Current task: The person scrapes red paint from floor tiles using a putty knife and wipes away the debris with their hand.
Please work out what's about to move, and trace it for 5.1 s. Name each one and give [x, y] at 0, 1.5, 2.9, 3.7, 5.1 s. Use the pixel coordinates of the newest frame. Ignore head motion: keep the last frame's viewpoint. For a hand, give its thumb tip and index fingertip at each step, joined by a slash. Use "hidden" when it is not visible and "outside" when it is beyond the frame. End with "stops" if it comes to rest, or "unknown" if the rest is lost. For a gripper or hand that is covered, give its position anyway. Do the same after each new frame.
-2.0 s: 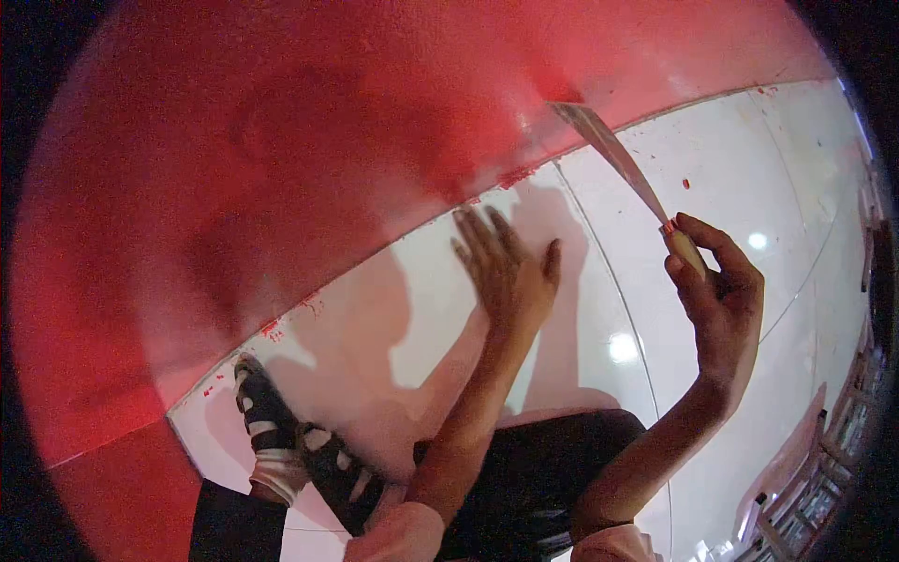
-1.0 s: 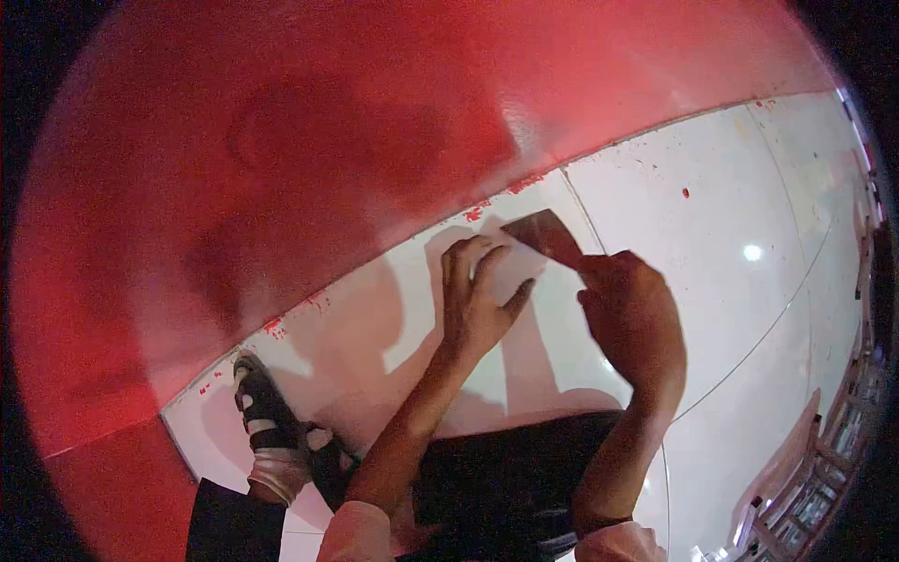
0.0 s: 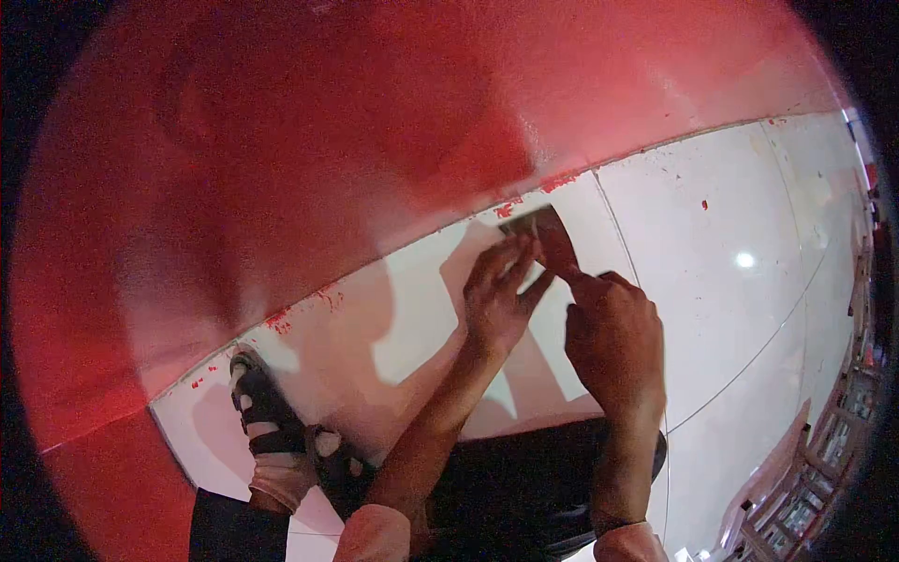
metal putty knife with wooden handle: [562, 263] [566, 271] [535, 264] [530, 262] [522, 262]
left hand: [543, 273]/[535, 242] [533, 259]/[528, 246] [500, 258]/[501, 240] [499, 253]/[498, 235] [495, 258]/[493, 244]
right hand: [590, 307]/[568, 269] [586, 304]/[572, 281] [551, 307]/[543, 281] [548, 311]/[543, 286] [532, 313]/[535, 297]

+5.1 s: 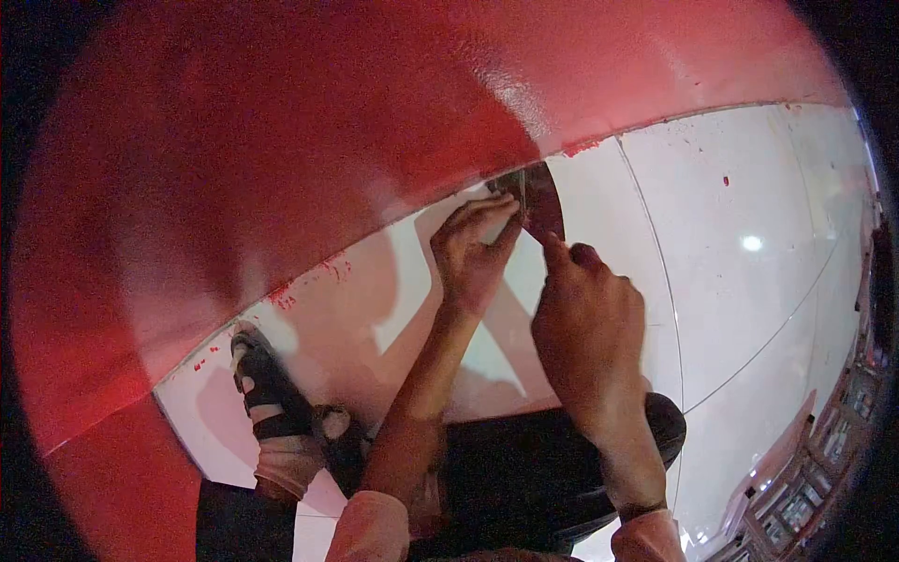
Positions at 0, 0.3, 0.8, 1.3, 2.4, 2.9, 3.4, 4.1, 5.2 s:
metal putty knife with wooden handle: [548, 228] [551, 234] [550, 229] [549, 236] [536, 235] [708, 241] [734, 241] [725, 258] [608, 241]
left hand: [516, 224]/[514, 209] [518, 220]/[514, 204] [516, 216]/[514, 200] [515, 226]/[513, 210] [506, 225]/[501, 211] [588, 208]/[513, 174] [629, 222]/[590, 174] [602, 161]/[596, 176] [580, 243]/[586, 204]
right hand: [562, 284]/[565, 266] [561, 281]/[566, 263] [568, 275]/[567, 262] [567, 288]/[565, 269] [551, 290]/[537, 250] [728, 281]/[726, 248] [746, 281]/[745, 248] [747, 307]/[740, 271] [634, 286]/[621, 248]

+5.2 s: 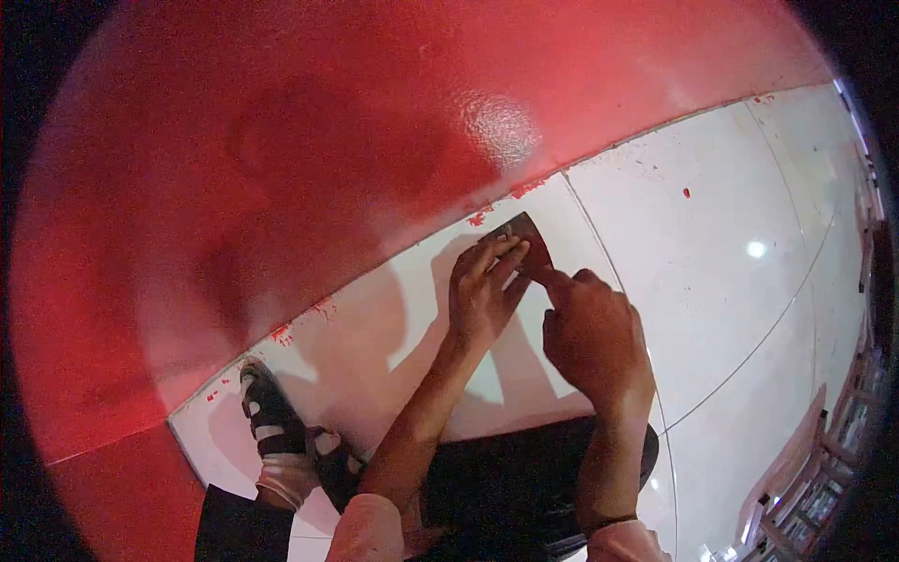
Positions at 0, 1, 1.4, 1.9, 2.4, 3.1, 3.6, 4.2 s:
metal putty knife with wooden handle: [544, 273] [533, 261] [534, 262] [534, 258] [536, 265] [521, 252] [524, 253] [528, 254]
left hand: [526, 277]/[524, 242] [519, 271]/[506, 240] [513, 267]/[502, 238] [510, 259]/[503, 236] [521, 271]/[505, 238] [519, 266]/[502, 237] [514, 263]/[501, 241] [510, 261]/[502, 239]
right hand: [564, 311]/[551, 278] [552, 294]/[536, 266] [546, 301]/[534, 271] [550, 302]/[531, 260] [544, 308]/[541, 274] [533, 288]/[528, 266] [538, 284]/[535, 270] [540, 285]/[536, 273]

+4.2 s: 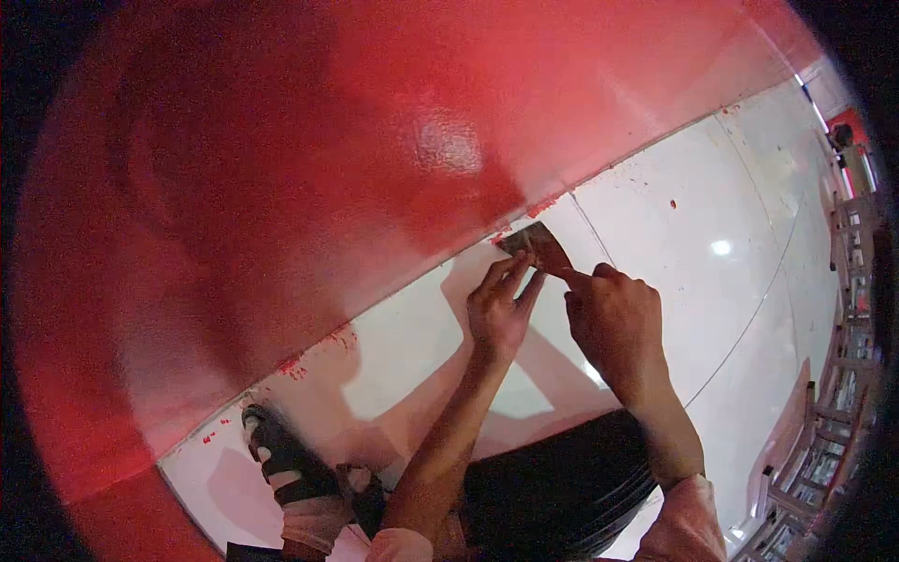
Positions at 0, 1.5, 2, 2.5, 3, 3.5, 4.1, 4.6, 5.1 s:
right hand: [581, 294]/[575, 284] [585, 296]/[580, 285] [572, 308]/[572, 297] [576, 313]/[576, 299] [579, 309]/[578, 294] [575, 307]/[576, 295] stops

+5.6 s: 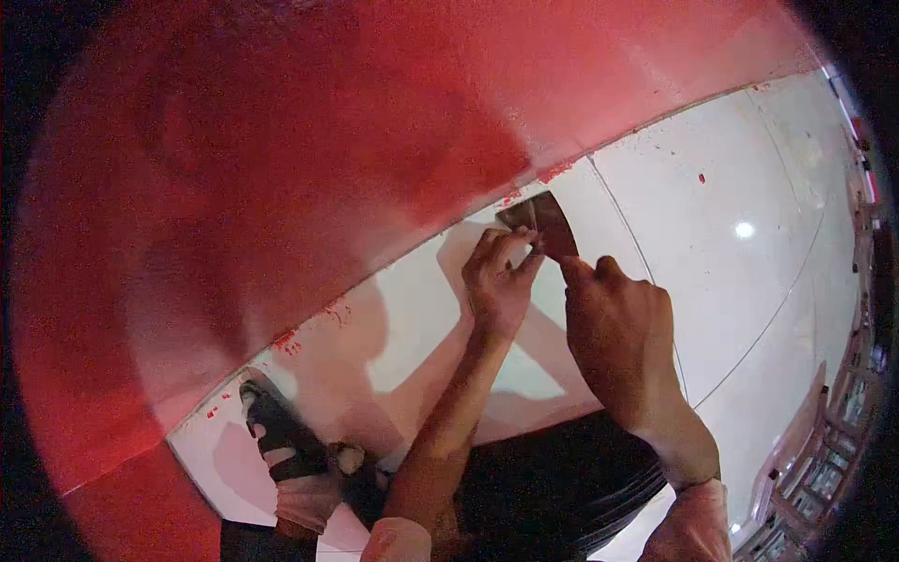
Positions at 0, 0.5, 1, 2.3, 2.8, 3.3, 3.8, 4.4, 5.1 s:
left hand: [539, 249]/[532, 232] [541, 247]/[533, 228] [542, 252]/[535, 237] [571, 262]/[553, 234] [556, 269]/[550, 237] [555, 266]/[546, 232] [557, 269]/[546, 237] [548, 263]/[545, 229] [550, 251]/[544, 219]
right hand: [586, 298]/[588, 281] [587, 295]/[589, 278] [590, 295]/[592, 280] [590, 289]/[581, 262] [589, 306]/[583, 266] [574, 297]/[552, 261] [575, 300]/[548, 261] [566, 290]/[549, 257] [575, 281]/[558, 249]

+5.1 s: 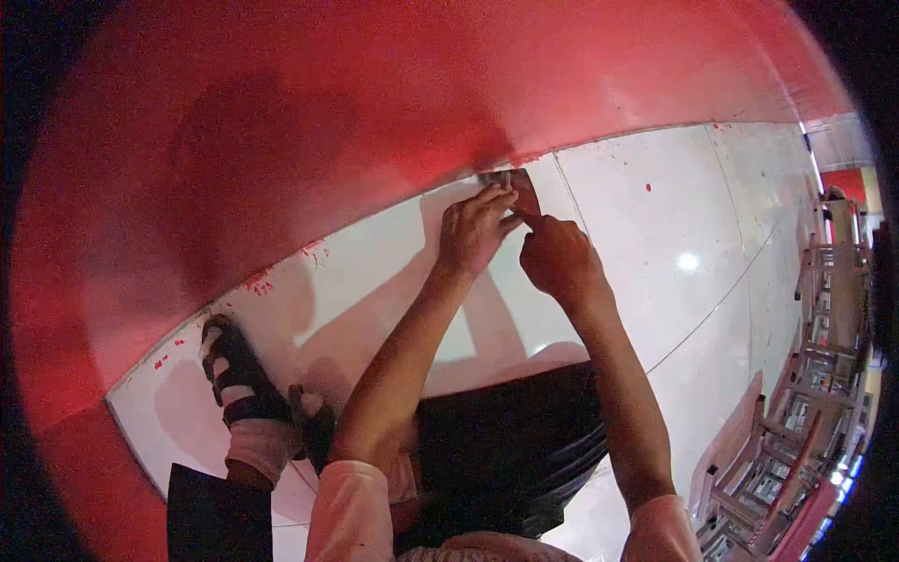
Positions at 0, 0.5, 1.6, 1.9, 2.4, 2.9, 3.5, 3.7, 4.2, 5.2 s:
metal putty knife with wooden handle: [530, 212] [531, 217] [531, 210] [532, 213] [540, 211] [546, 205] [551, 204] [549, 202] [547, 202] [535, 203]
left hand: [515, 219]/[513, 193] [515, 225]/[513, 199] [514, 223]/[514, 196] [524, 219]/[516, 195] [527, 210]/[523, 186] [539, 211]/[530, 189] [541, 215]/[531, 191] [542, 215]/[531, 191] [540, 214]/[526, 189] [532, 210]/[520, 187]
right hand: [537, 241]/[524, 216] [537, 247]/[521, 219] [538, 236]/[528, 215] [541, 236]/[530, 217] [551, 241]/[540, 222] [563, 235]/[544, 212] [576, 229]/[558, 210] [576, 234]/[557, 213] [568, 227]/[553, 208] [560, 239]/[541, 208]

